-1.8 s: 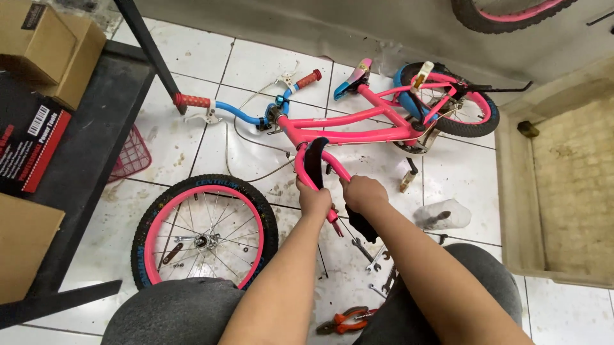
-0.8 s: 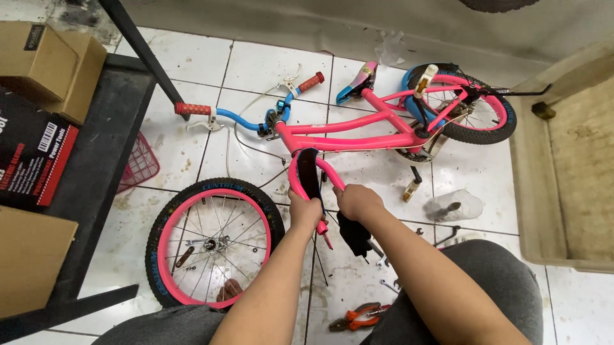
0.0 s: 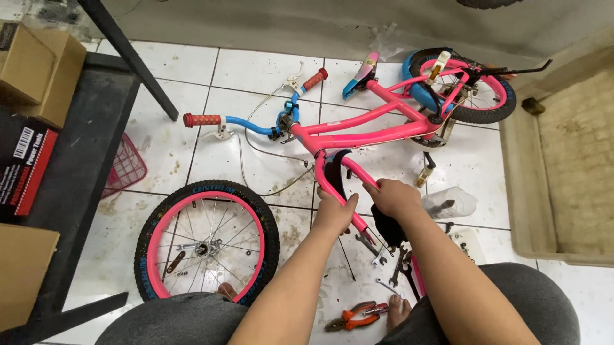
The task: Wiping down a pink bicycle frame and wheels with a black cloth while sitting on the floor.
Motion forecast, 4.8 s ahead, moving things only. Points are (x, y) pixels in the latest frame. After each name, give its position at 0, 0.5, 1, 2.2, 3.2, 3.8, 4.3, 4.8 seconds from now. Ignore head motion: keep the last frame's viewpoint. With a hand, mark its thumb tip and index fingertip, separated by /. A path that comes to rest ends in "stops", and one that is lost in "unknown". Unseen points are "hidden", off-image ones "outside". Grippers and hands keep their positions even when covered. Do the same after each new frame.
black cloth: (388, 228) (403, 230) (405, 227) stops
left hand: (359, 195)/(322, 190) (308, 174)/(312, 180) (326, 171)/(327, 176) (325, 178)/(317, 177) (324, 185)/(324, 182) (331, 195)/(328, 183) stops
right hand: (369, 184)/(380, 189) (381, 193)/(391, 196) stops

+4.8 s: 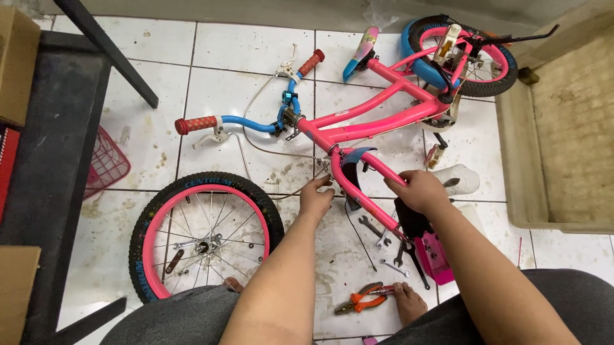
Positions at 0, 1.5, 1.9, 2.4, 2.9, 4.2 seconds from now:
pink children's bicycle: (366, 128) (366, 127) (369, 129) (372, 130) (385, 137) (368, 139)
left hand: (329, 191)/(327, 178) (326, 169)/(315, 166) (335, 167)/(335, 185) (335, 171)/(338, 191) (339, 201)/(330, 202) (213, 134)/(184, 129)
right hand: (388, 184)/(397, 185) (387, 182)/(397, 184) (389, 186)/(398, 187) (388, 183)/(395, 180) (393, 190)/(397, 184) (362, 210)/(366, 207)

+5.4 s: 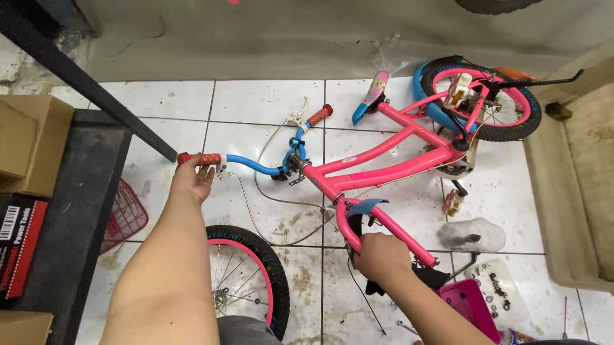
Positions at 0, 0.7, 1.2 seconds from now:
pink children's bicycle: (374, 177) (380, 183) (391, 184)
black cloth: (422, 278) (384, 290) (389, 290)
left hand: (197, 157)/(198, 156) (197, 121)/(166, 110) (236, 96)/(188, 60)
right hand: (360, 253)/(370, 258) (364, 259)/(370, 258) (372, 257)/(379, 259)

